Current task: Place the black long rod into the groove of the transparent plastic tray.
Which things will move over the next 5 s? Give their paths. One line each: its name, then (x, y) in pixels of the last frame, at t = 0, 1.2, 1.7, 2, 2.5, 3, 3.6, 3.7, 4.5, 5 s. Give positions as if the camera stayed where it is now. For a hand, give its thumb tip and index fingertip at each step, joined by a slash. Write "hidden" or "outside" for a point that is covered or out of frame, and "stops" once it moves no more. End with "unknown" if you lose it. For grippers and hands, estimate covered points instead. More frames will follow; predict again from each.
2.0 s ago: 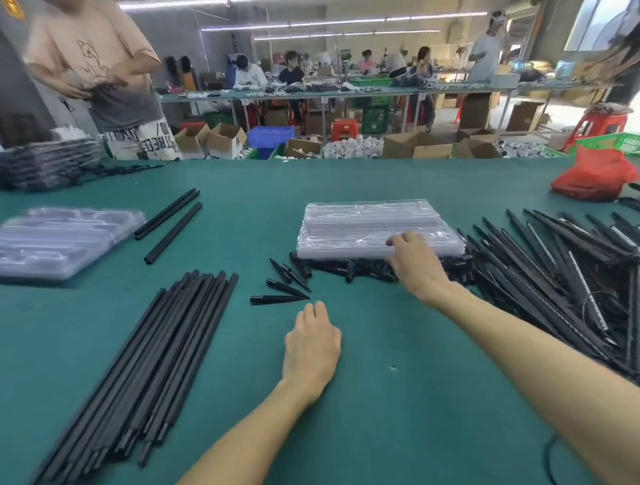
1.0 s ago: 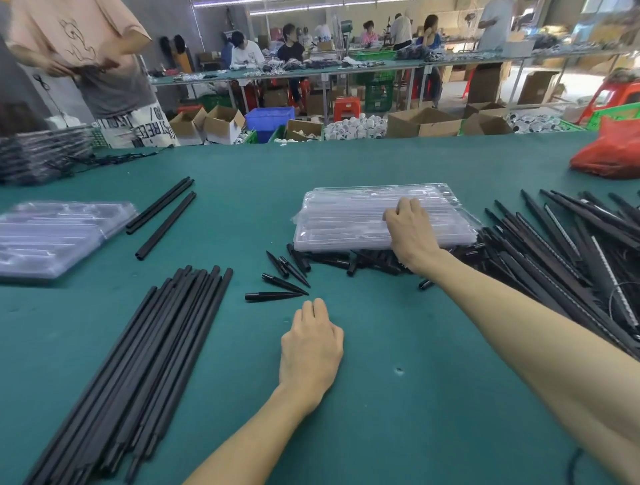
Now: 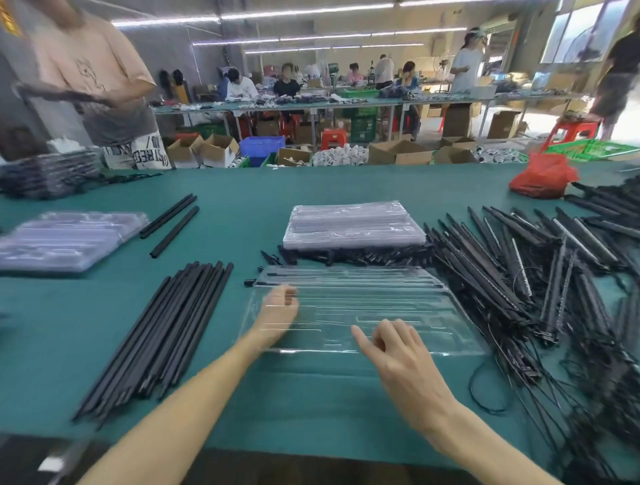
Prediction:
transparent plastic tray: (360, 312) (350, 344) stops
long black rod: hidden (216, 320) (308, 311) (328, 318) (332, 325) (340, 330) (343, 340) stops
left hand: (291, 302)/(298, 297) (217, 313)/(204, 321) (311, 307)/(310, 313) (325, 315)/(324, 316) (310, 323)/(314, 301) (315, 325)/(324, 320) (338, 336)/(340, 328) (338, 337)/(340, 328) (333, 335)/(342, 327) (280, 311)/(290, 303)
right hand: (406, 366)/(365, 326) (345, 396)/(346, 374) (356, 378)/(365, 337) (401, 348)/(391, 355) (408, 344)/(395, 357) (408, 341)/(422, 319) (387, 349)/(395, 329) (387, 350)/(393, 330) (370, 366)/(370, 355) (368, 372)/(367, 360)

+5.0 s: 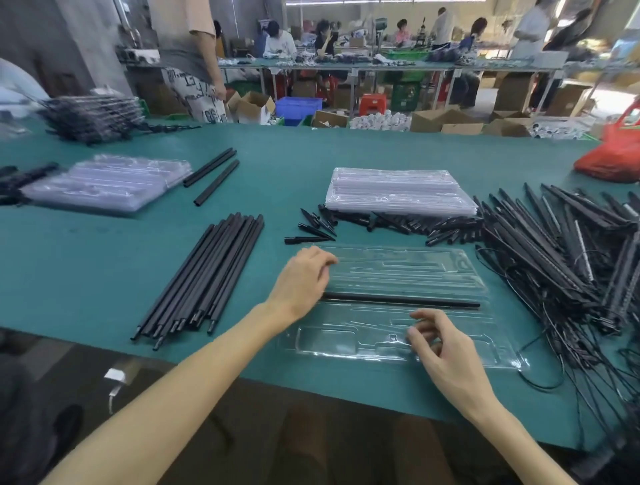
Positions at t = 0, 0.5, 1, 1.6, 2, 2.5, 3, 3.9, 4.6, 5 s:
short black pointed spike: (305, 240) (311, 239) (300, 242) (376, 271) (415, 295) (415, 325) (416, 325) (449, 326) (449, 326) hidden
left hand: (324, 265)/(334, 259) (282, 248)/(298, 234) (278, 248)/(287, 244) (384, 287)/(375, 282) (408, 308)/(406, 302) (401, 329)/(404, 311) (406, 330)/(408, 306) (445, 295)/(445, 286) (453, 303)/(444, 287) (457, 307)/(439, 291)
right hand: (410, 332)/(411, 321) (400, 342)/(402, 327) (402, 342)/(402, 328) (420, 323)/(420, 310) (433, 315)/(433, 302) (434, 327)/(431, 314) (439, 323)/(431, 317) (464, 322)/(453, 310) (489, 328)/(477, 304) (484, 318)/(471, 306)

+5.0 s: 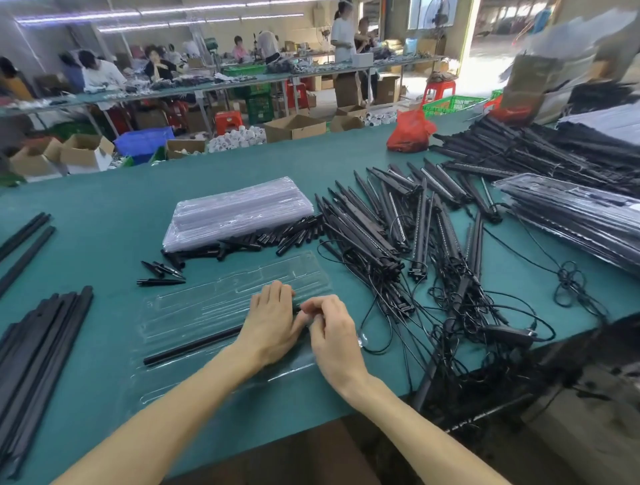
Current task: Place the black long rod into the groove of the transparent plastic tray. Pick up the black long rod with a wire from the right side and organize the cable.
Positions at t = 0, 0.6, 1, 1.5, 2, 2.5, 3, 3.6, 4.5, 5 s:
black rod bundle with cable: (474, 250) (474, 250) (468, 243) (464, 196) (455, 203) (445, 214) (309, 242) (286, 295) (310, 268) (309, 278)
black rod bundle with cable: (435, 368) (435, 368) (435, 368) (435, 368) (435, 368) (435, 368) (435, 368) (435, 368) (467, 396) (456, 381)
left hand: (305, 309)/(290, 298) (317, 285)/(302, 270) (315, 284)/(303, 269) (314, 285)/(302, 270) (313, 286)/(301, 271) (312, 286)/(302, 271) (308, 276)/(307, 267) (321, 305)/(326, 296) (325, 272)/(314, 281) (323, 281)/(314, 267)
right hand: (319, 313)/(306, 308) (390, 231)/(385, 224) (446, 245)/(461, 240) (458, 209)/(463, 211) (445, 214)/(446, 212) (429, 222)/(428, 218) (348, 278)/(348, 271) (352, 307)/(345, 297) (419, 212)/(408, 240) (388, 195)/(380, 222)

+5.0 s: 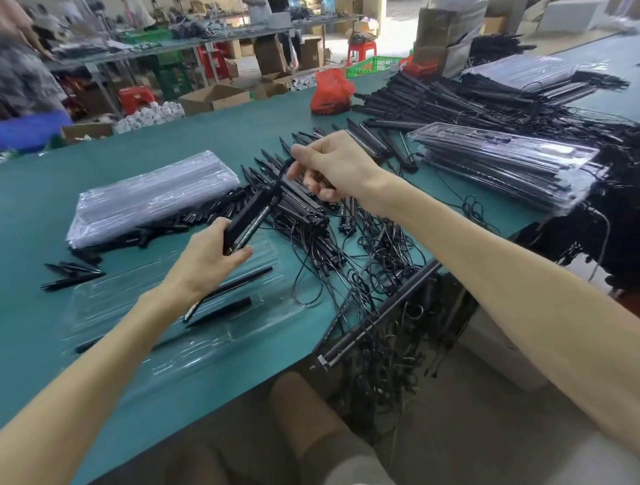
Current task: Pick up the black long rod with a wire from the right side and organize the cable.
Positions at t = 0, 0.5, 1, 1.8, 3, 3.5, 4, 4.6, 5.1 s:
black rod bundle with cable: (232, 245) (221, 245) (223, 276) (180, 304) (174, 324) stops
black rod bundle with cable: (380, 312) (385, 296) (369, 274) (352, 265) (358, 259) (355, 262) stops
left hand: (253, 248)/(241, 236) (376, 268)/(366, 262) (349, 224)/(352, 229) (320, 198)/(323, 201) (326, 177)/(330, 183) (349, 237)/(342, 225) (347, 243)/(348, 227) (368, 239)/(355, 228) (324, 236)/(326, 220)
right hand: (296, 150)/(295, 179) (293, 139)/(287, 165) (298, 157)/(297, 191) (346, 259)/(374, 217) (353, 237)/(352, 240) (358, 240)/(349, 248) (361, 242)/(351, 251) (360, 238)/(352, 250) (365, 235)/(358, 245)

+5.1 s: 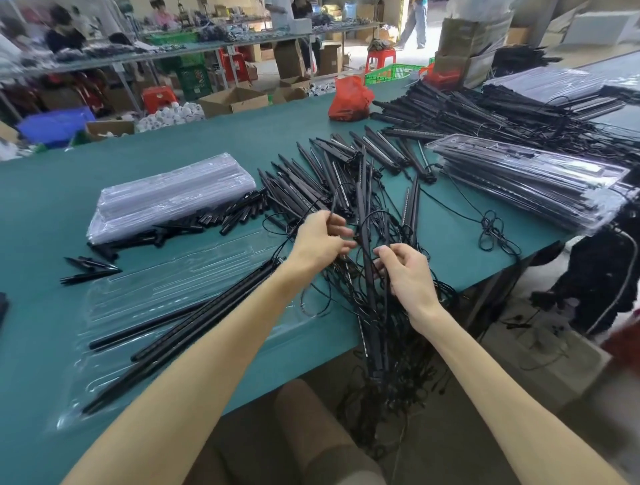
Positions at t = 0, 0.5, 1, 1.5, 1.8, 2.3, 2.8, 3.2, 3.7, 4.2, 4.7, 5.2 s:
black rod bundle with cable: (372, 278) (376, 286) (378, 291) (392, 307) (392, 307) (392, 307) (392, 307) (392, 307) (381, 280) (382, 272) (385, 276) (391, 278)
left hand: (338, 245)/(342, 229) (302, 206)/(305, 185) (338, 212)/(319, 202) (393, 285)/(385, 281) (364, 238)/(361, 241) (325, 202)/(326, 213) (384, 294)/(389, 287) (376, 266)/(377, 275) (377, 274)/(375, 281) (369, 277)/(375, 279) (368, 280)/(383, 272) (380, 281)/(390, 269)
right hand: (380, 246)/(373, 256) (373, 263)/(390, 243) (370, 263)/(377, 272) (359, 175)/(361, 193) (355, 169)/(353, 173) (372, 273)/(371, 287) (355, 209)/(348, 222) (376, 220)/(378, 223) (385, 249)/(394, 246) (389, 232)/(396, 207) (396, 287)/(397, 288) (399, 275)/(392, 274)

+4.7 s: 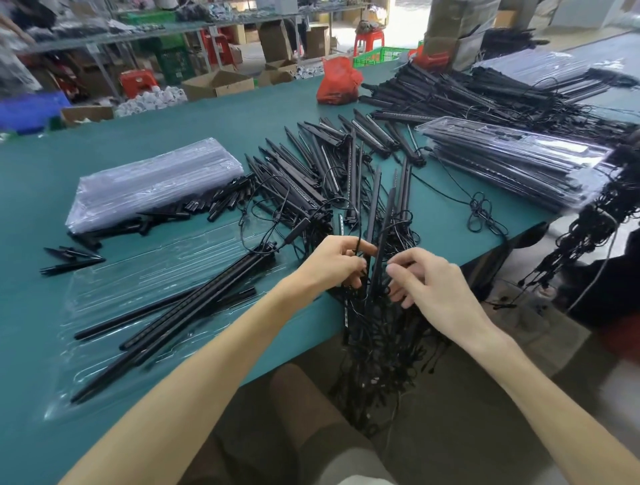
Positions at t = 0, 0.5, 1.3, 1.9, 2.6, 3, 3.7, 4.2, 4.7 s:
black rod bundle with cable: (376, 258) (381, 260) (388, 260) (373, 239) (362, 250) (362, 245) (362, 250) stops
left hand: (359, 262)/(374, 254) (371, 263)/(381, 251) (378, 254)/(375, 253) (362, 208)/(360, 209) (340, 220)/(342, 232) (342, 227)/(345, 241) (342, 228)/(353, 231) (375, 230)/(370, 226) (378, 252)/(379, 239)
right hand: (387, 268)/(388, 269) (390, 257)/(383, 256) (399, 247)/(397, 235) (404, 245)/(419, 210) (370, 262)/(383, 234) (389, 232)/(390, 241) (373, 250)/(379, 226) (376, 252)/(376, 243) (391, 235)/(385, 237)

